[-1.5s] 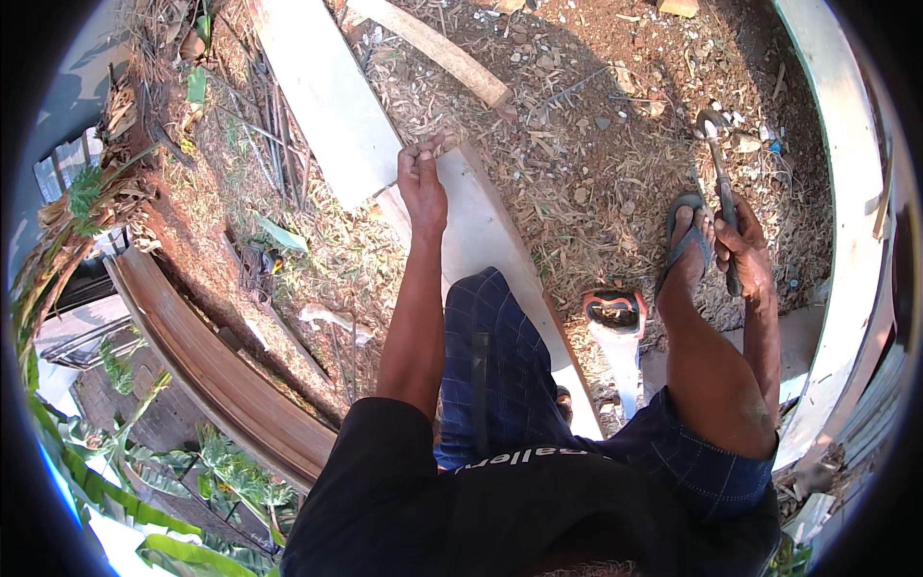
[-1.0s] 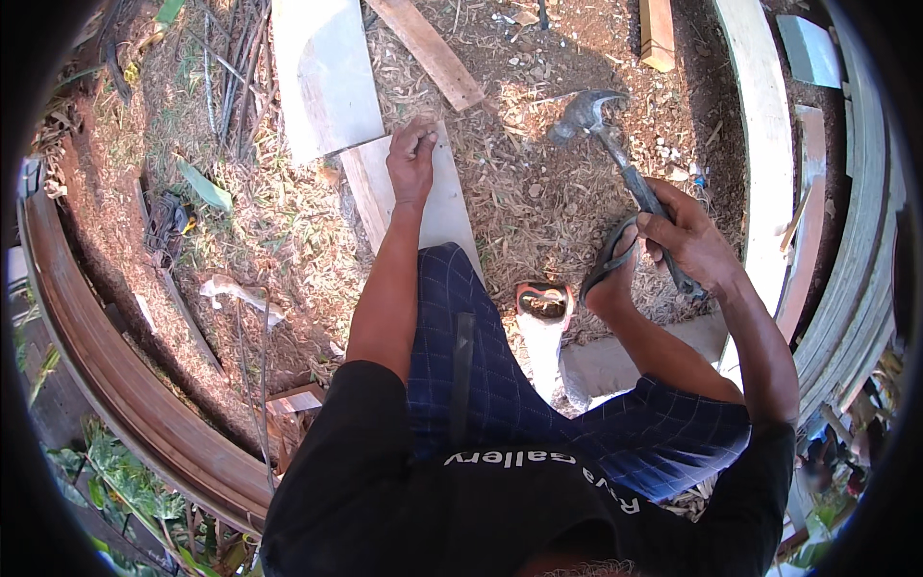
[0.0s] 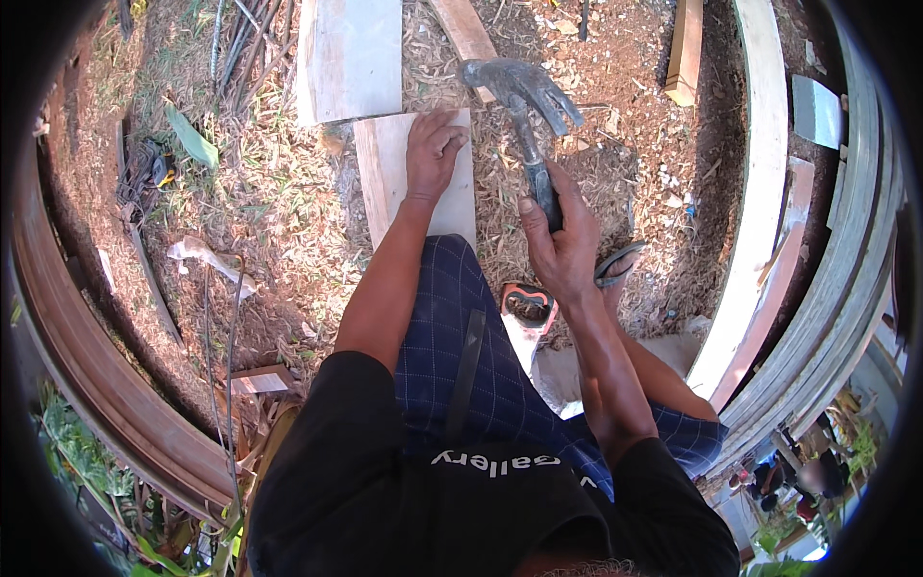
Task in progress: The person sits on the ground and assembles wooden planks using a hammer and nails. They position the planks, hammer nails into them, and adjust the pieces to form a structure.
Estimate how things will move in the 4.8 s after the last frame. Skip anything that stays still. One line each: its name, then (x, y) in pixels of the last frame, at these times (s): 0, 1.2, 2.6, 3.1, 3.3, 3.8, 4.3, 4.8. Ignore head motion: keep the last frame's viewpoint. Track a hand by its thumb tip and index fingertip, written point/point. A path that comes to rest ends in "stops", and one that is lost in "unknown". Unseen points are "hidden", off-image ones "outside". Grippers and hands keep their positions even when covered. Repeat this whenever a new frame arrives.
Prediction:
claw hammer with dark grip: (531, 153) (515, 174) (499, 195) (500, 199) (529, 178) (477, 199) (544, 172) (544, 172)
left hand: (466, 137)/(464, 131) (464, 150)/(464, 141) (434, 130)/(424, 105) (434, 129)/(424, 106) (428, 131)/(420, 107) (425, 130)/(415, 107) (406, 119)/(394, 96) (390, 106)/(376, 84)
right hand: (522, 202)/(544, 164) (526, 222)/(537, 180) (505, 226)/(521, 212) (507, 229)/(518, 222) (504, 222)/(520, 214) (497, 229)/(509, 222) (719, 263)/(724, 247) (674, 411)/(678, 409)

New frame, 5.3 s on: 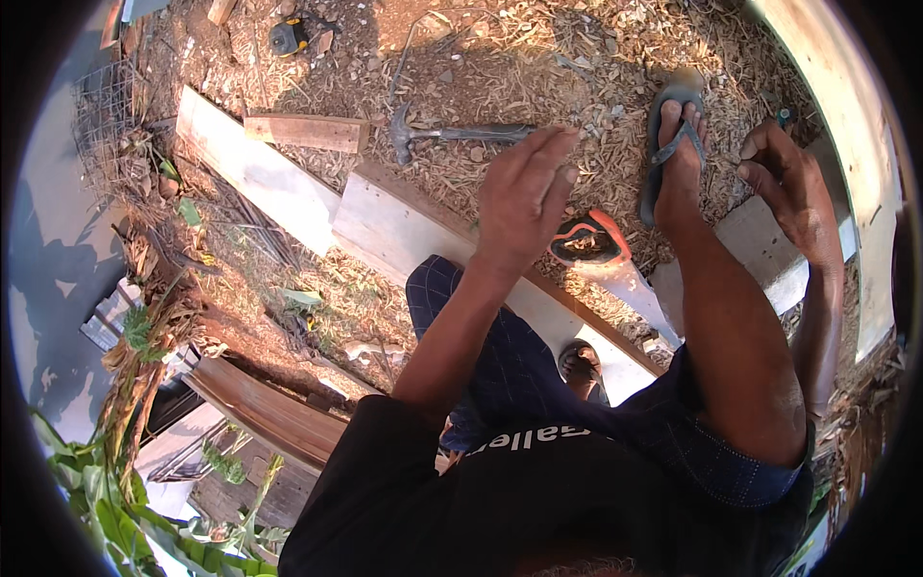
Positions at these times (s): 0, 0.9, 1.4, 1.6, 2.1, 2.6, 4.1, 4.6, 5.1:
claw hammer with dark grip: (454, 134) (457, 146) (525, 219) (533, 211) (569, 213) (430, 276) (372, 376) (370, 377) (398, 339)
small metal nail: (762, 217) (391, 212) (393, 208) (391, 205) (443, 213) (455, 210) (458, 221) stops
left hand: (556, 172)/(555, 138) (399, 208)/(399, 204) (401, 203)/(402, 199) (400, 201)/(402, 197) (437, 226)/(435, 222) (446, 227)/(443, 225) (425, 226)/(402, 216) stops
right hand: (756, 176)/(758, 163) (526, 170)/(523, 156) (581, 244)/(579, 236) (594, 228)/(590, 217) (581, 221)/(591, 200) (477, 309)/(474, 255) (421, 353)/(419, 325) (416, 353)/(416, 332) (430, 342)/(431, 324)

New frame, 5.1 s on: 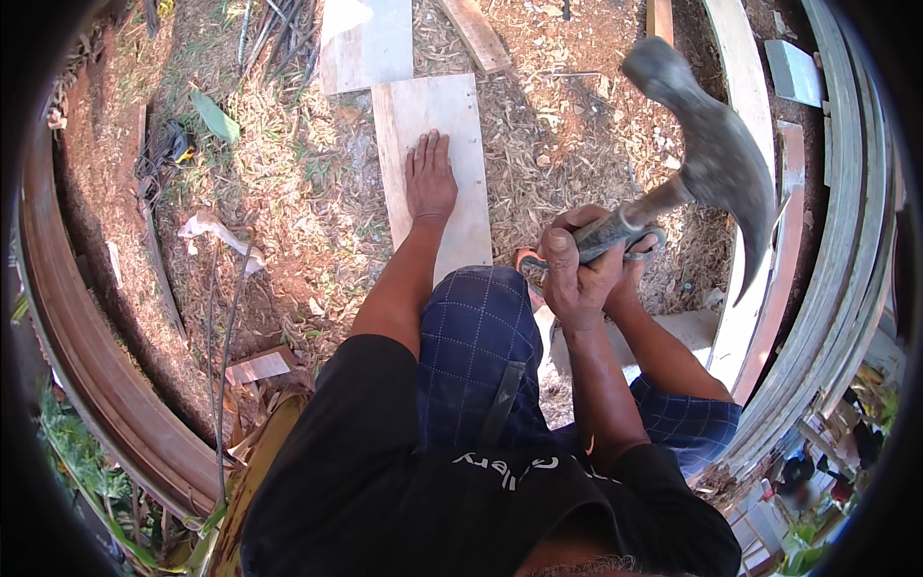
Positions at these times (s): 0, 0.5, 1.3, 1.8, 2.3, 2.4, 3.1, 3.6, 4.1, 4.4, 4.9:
claw hammer with dark grip: (656, 202) (599, 204) (598, 167) (601, 166) (601, 166) (601, 166) (601, 166) (599, 162) (577, 222) (560, 243) (548, 275)
small metal nail: hidden hidden hidden hidden (720, 352) (737, 330) (514, 211) (470, 205) (477, 211) stops
left hand: (448, 160)/(445, 135) (447, 159)/(444, 135) (440, 158)/(439, 133) (432, 153)/(429, 132) (432, 152)/(426, 133) (441, 152)/(430, 131) (503, 205)/(506, 199) (471, 206)/(468, 197) (478, 212)/(475, 209) stops
right hand: (544, 233)/(556, 219) (529, 237)/(541, 230) (590, 201)/(603, 185) (769, 302)/(768, 298) (720, 349)/(713, 357) (733, 333)/(727, 338) (515, 217)/(522, 209) (574, 185)/(593, 183) (549, 254)/(561, 242) (534, 277)/(553, 256) (526, 284)/(541, 270)

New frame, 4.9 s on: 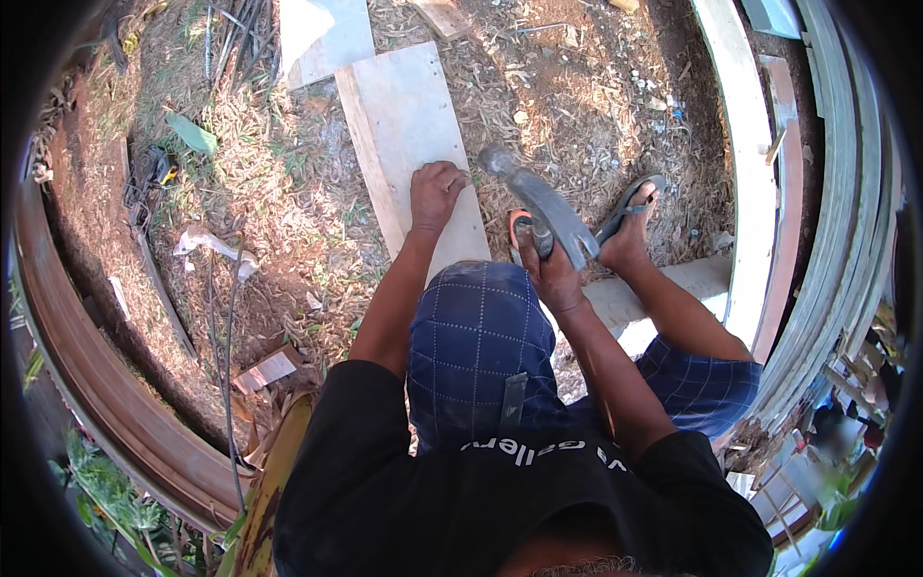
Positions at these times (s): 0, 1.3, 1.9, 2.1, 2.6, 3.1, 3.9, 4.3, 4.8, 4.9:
claw hammer with dark grip: (538, 224) (672, 208) (575, 262) (513, 204) (497, 205) (538, 158) (495, 227) (557, 157) (559, 173) (559, 173)
short thick wooden block: (440, 14) (440, 14) (440, 14) (440, 14) (440, 14) (440, 14) (440, 14) (440, 14) (440, 14) outside
left hand: (467, 181)/(462, 178) (438, 165)/(429, 137) (437, 163)/(432, 136) (435, 168)/(431, 140) (433, 165)/(427, 140) (434, 162)/(430, 135) (432, 171)/(427, 143) (432, 165)/(429, 139) (445, 166)/(442, 139) (446, 166)/(442, 139)
right hand: (520, 241)/(534, 225) (569, 221)/(571, 209) (524, 238)/(532, 227) (505, 240)/(516, 232) (494, 233)/(509, 224) (515, 202)/(528, 202) (502, 260)/(512, 250) (562, 172)/(575, 159) (486, 51)/(499, 29) (464, 34)/(485, 7)

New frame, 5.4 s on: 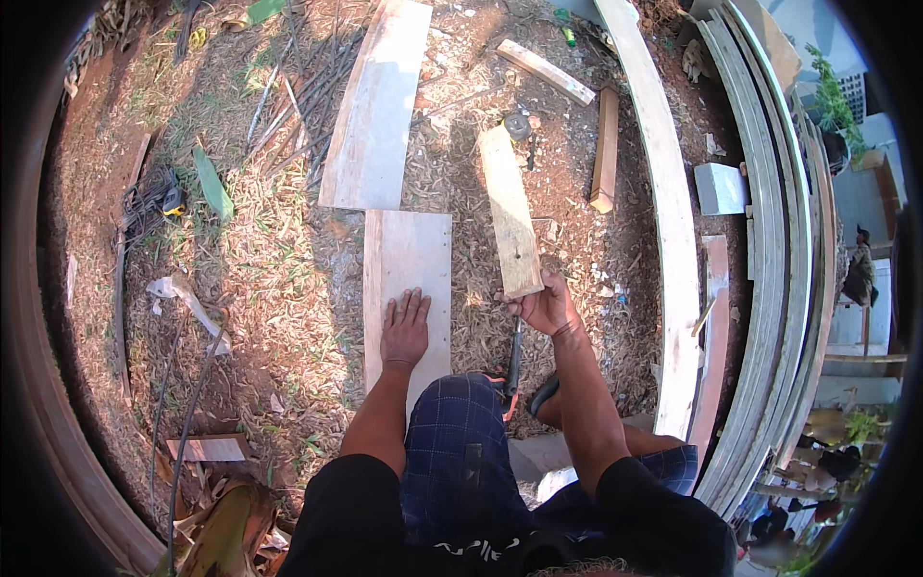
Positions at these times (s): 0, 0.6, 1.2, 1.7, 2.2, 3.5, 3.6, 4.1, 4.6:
short thick wooden block: (511, 211) (761, 374) (648, 382) (333, 303) (308, 323) (352, 272) (364, 280) (411, 307) (404, 305)
left hand: (422, 320)/(425, 297) (422, 315)/(423, 290) (597, 372)/(582, 276) (354, 296)/(330, 255) (337, 300)/(300, 275) (372, 290)/(334, 257) (378, 299)/(349, 262) (414, 322)/(397, 281) (404, 321)/(388, 284)
right hand: (545, 272)/(511, 263) (638, 428)/(640, 390) (549, 451)/(579, 398) (538, 368)/(537, 355) (533, 398)/(528, 398) (498, 413)/(499, 403) (499, 409)/(500, 398) (511, 385)/(522, 378) (497, 382)/(513, 374)

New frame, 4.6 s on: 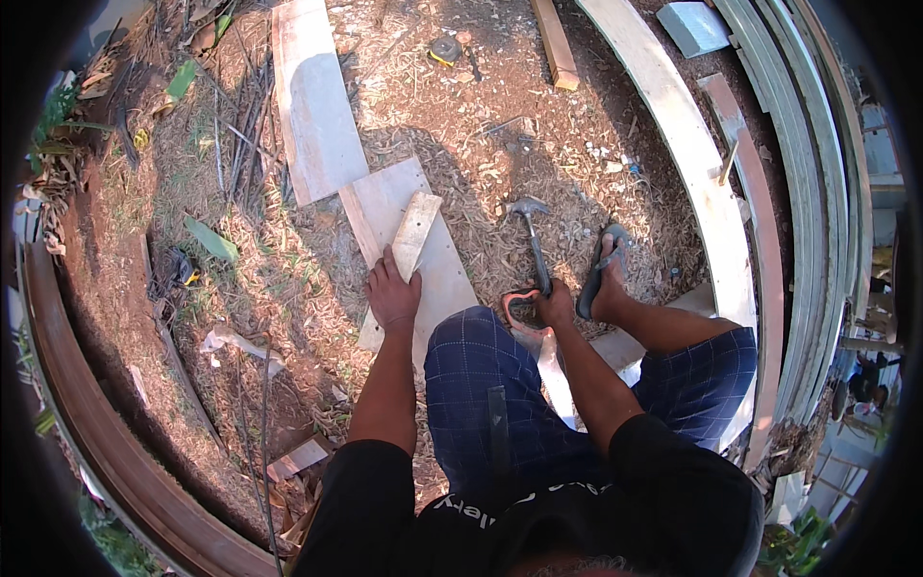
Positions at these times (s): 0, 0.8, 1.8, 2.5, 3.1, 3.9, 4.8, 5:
claw hammer with dark grip: (535, 244) (541, 157) stops
hand saw with orange handle: (542, 346) (532, 342) (854, 356) (769, 378) (689, 385) (717, 467) (721, 481) (710, 484)
short thick wooden block: (401, 260) (395, 261) (392, 248) (386, 240) (389, 236) (649, 353) (671, 364) (655, 370)
left hand: (415, 273)/(385, 246) (408, 275)/(378, 249) (402, 263)/(372, 240) (392, 260)/(365, 237) (391, 259)/(364, 235) (646, 351)/(657, 331) (660, 370)/(661, 384) (634, 382)/(646, 394)
right hand: (536, 297)/(550, 284) (513, 298)/(522, 290) unknown

